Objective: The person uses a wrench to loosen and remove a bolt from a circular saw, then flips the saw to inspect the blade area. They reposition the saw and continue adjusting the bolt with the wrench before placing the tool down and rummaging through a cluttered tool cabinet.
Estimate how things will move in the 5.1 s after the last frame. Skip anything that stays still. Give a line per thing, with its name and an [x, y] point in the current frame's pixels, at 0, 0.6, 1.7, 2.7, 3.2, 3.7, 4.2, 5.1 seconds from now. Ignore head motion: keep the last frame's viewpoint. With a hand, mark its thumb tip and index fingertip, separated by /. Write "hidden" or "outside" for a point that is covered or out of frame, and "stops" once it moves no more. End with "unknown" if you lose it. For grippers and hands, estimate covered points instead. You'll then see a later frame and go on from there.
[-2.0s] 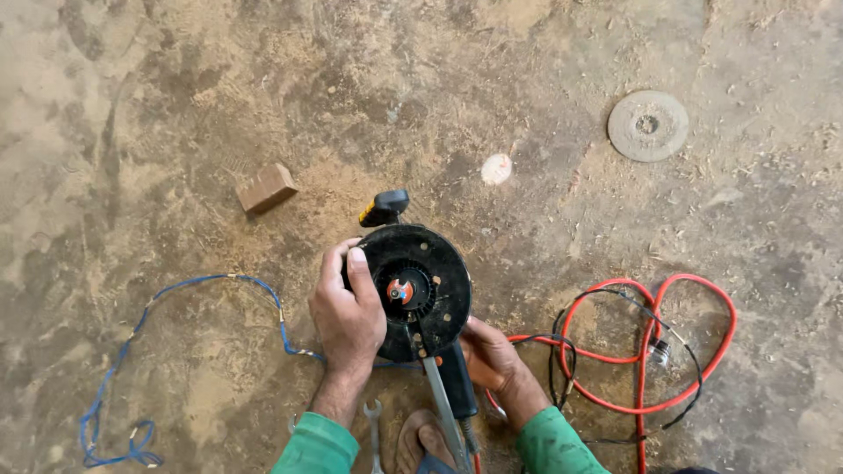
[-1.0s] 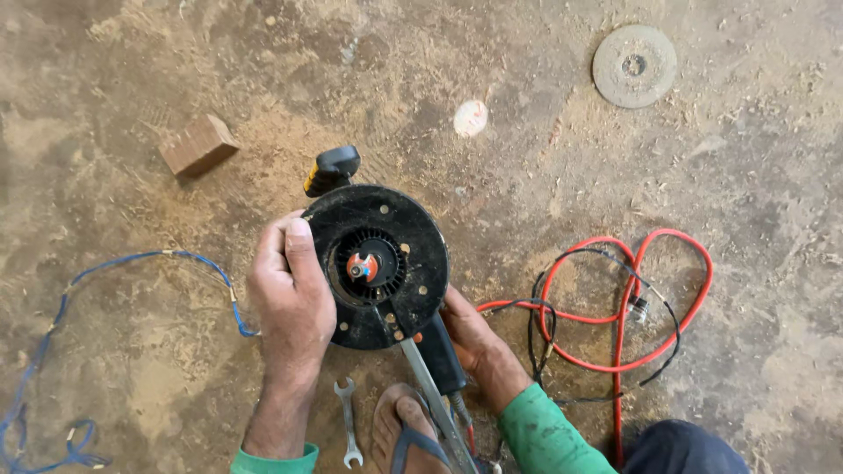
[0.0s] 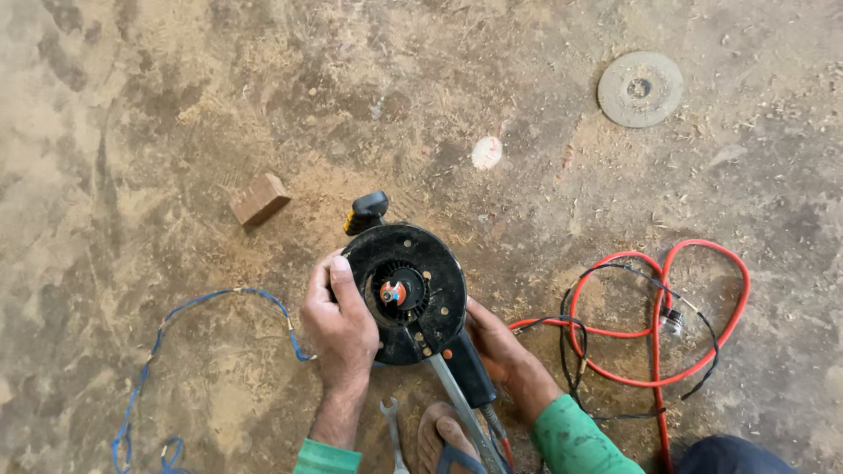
left hand: [338, 259]/[348, 249] [332, 263]/[344, 254] [338, 260]/[346, 252] [334, 257]/[346, 252] [339, 253]/[351, 248] [346, 253]/[351, 248] [347, 261]/[345, 254] [332, 269]/[336, 262]
right hand: [463, 299]/[436, 304] [454, 301]/[429, 306] [467, 310]/[439, 312] [454, 298]/[429, 306] [456, 297]/[429, 302] [456, 294]/[432, 299] [462, 300]/[438, 308] [466, 306]/[426, 324]

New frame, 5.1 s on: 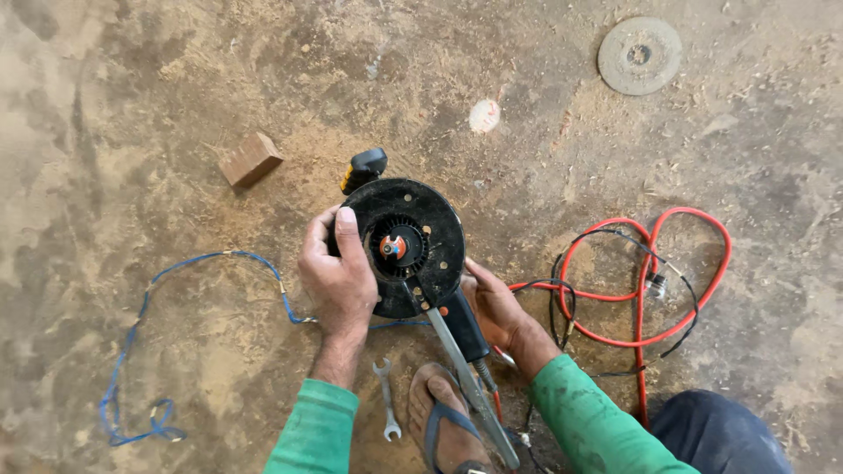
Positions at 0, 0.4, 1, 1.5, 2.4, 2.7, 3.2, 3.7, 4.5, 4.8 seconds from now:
black and yellow electric router: [400, 249] [415, 232] [445, 243] [473, 212] stops
dull steel open-end wrench: [387, 399] [387, 399] [387, 399] [387, 399] [374, 390] [489, 336] [499, 295] [460, 236] [438, 249] [432, 192]
orange-red router bit with bearing tip: [393, 246] [402, 238] [389, 266] [397, 229] stops
left hand: [344, 212]/[345, 208] [307, 270]/[327, 255] [311, 393]/[310, 386] [354, 388]/[346, 386] [373, 399]/[369, 394] [415, 395]/[412, 386] [330, 432]/[317, 431] [325, 417]/[311, 419] stops
right hand: [466, 260]/[427, 277] [449, 310]/[426, 316] [449, 326]/[455, 324] [441, 300]/[462, 282] [475, 358]/[467, 329] [458, 343]/[450, 347] [487, 313]/[483, 279] [434, 249]/[429, 243] [419, 272]/[424, 267] [414, 203]/[419, 197]

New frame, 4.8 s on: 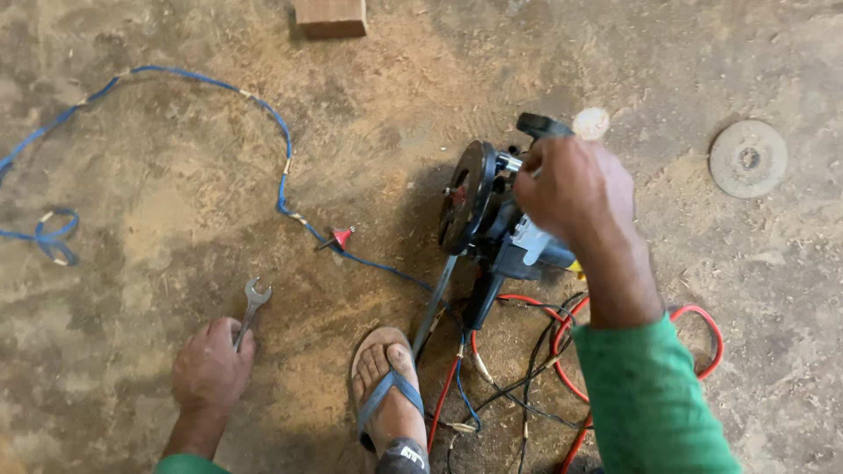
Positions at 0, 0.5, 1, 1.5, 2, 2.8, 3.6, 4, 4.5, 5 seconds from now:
black and yellow electric router: [516, 221] [513, 228] [517, 230] [513, 233] [513, 234] [513, 236] [516, 240] [518, 242] [517, 238] [524, 233]
shiny steel open-end wrench: [244, 329] [247, 325] [243, 335] [301, 277] [453, 187] [481, 218] [452, 279] [461, 267] [472, 250] hidden
left hand: [250, 337]/[235, 331] [263, 322]/[242, 315] [257, 345]/[233, 334] [324, 283]/[319, 280] [526, 177]/[532, 146] [548, 202]/[548, 183] [449, 308]/[461, 279] [545, 212]/[563, 207] [523, 298]/[546, 278] [550, 234]/[562, 216]
right hand: [529, 178]/[531, 175] [528, 141]/[522, 132] [558, 108]/[540, 107] [579, 106]/[552, 115] [572, 110]/[540, 130] [570, 113]/[542, 133] [572, 117]/[543, 134] [573, 114]/[541, 138] stops

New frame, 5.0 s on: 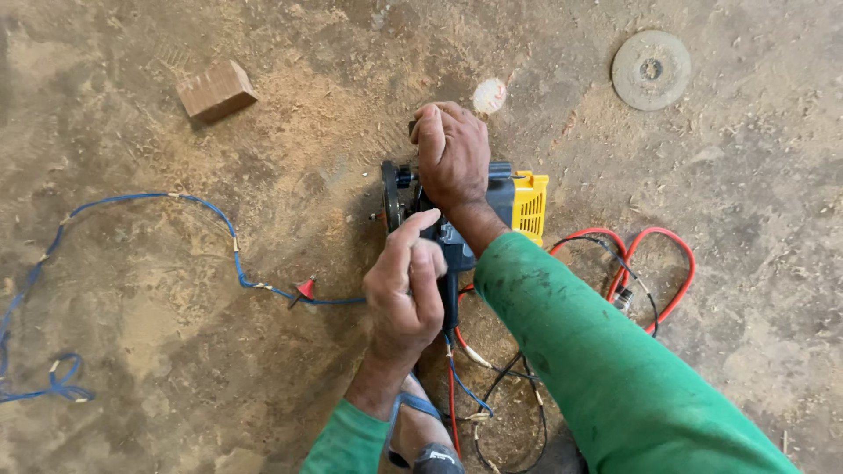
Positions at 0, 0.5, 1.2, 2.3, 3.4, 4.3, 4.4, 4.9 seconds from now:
black and yellow electric router: [456, 221] [455, 215] [460, 224] [465, 173] [472, 204] [460, 207] stops
dull steel open-end wrench: hidden hidden hidden hidden [428, 243] [428, 161] stops
orange-red router bit with bearing tip: [382, 217] [383, 212] [380, 225] [385, 173] hidden [389, 204] stops
left hand: [418, 241]/[431, 218] [420, 224]/[441, 243] [421, 238]/[437, 252] [433, 163]/[440, 198] [432, 31]/[439, 69] [483, 307]/[473, 308] [483, 312]/[470, 302] [460, 280]/[453, 268]
right hand: [428, 111]/[418, 139] [431, 110]/[417, 121] [431, 119]/[416, 133] [439, 80]/[428, 118] [429, 297]/[423, 271] [431, 132]/[424, 113] stops

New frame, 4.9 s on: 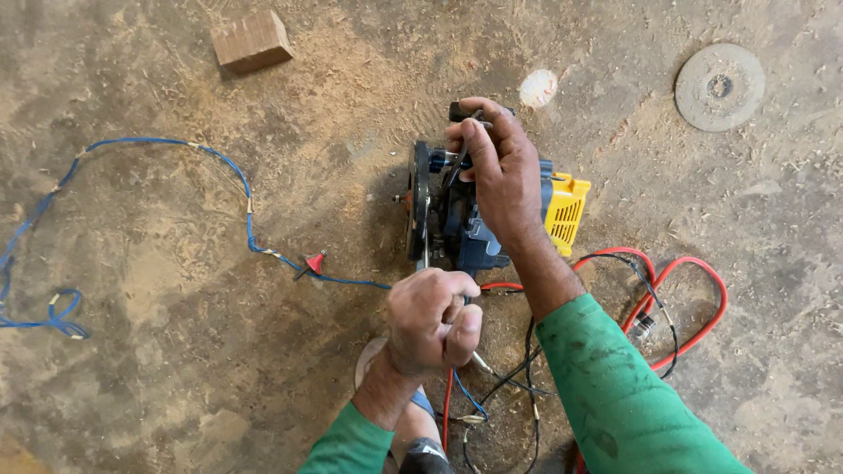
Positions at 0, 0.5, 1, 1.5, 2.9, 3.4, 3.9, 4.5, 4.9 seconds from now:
black and yellow electric router: [485, 213] [481, 204] [484, 217] [484, 217] [484, 217] [474, 210] [465, 203] [455, 203] [456, 199]
dull steel open-end wrench: [461, 155] [462, 153] [449, 202] [438, 248] hidden hidden [431, 267] stops
orange-red router bit with bearing tip: [406, 200] [396, 203] hidden hidden hidden hidden [387, 198] stops
left hand: [481, 307]/[475, 290] [490, 186]/[483, 204] outside/[474, 15] outside/[467, 45] [457, 99]/[457, 138] [452, 68]/[454, 138] [340, 325]/[333, 331] [351, 188]/[351, 174] [373, 190]/[377, 177]
right hand: [470, 125]/[463, 104] [479, 104]/[455, 111] [473, 139]/[454, 138] [428, 304]/[427, 287] [464, 143]/[449, 152] [447, 245]/[455, 225] [411, 202]/[413, 163] [413, 211]/[400, 169] [407, 201]/[400, 171]

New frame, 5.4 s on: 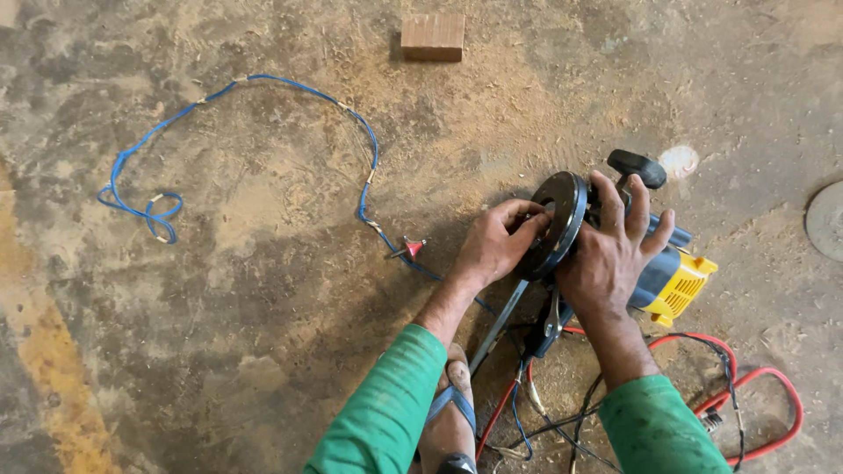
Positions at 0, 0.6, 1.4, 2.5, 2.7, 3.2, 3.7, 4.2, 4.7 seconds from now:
black and yellow electric router: [609, 250] [616, 251] [598, 237] [590, 234] [597, 234] [601, 239] [611, 249] [619, 268] [625, 268]
orange-red router bit with bearing tip: [544, 219] [547, 217] [543, 207] [540, 202] [542, 201] [544, 203] [546, 211] [540, 230] [452, 193]
left hand: [543, 216]/[543, 210] [543, 219]/[542, 217] [535, 199]/[540, 209] [537, 200]/[534, 202] [543, 199]/[536, 201] [546, 203]/[536, 203] [549, 210]/[539, 214] [545, 224]/[544, 231] [453, 174]/[460, 185]
right hand: [552, 232]/[563, 211] [561, 236]/[565, 210] [550, 230]/[559, 191] [537, 220]/[550, 188] [541, 219]/[556, 184] [550, 232]/[560, 189] [566, 241]/[572, 217] [583, 250]/[583, 237] [590, 253]/[591, 238]

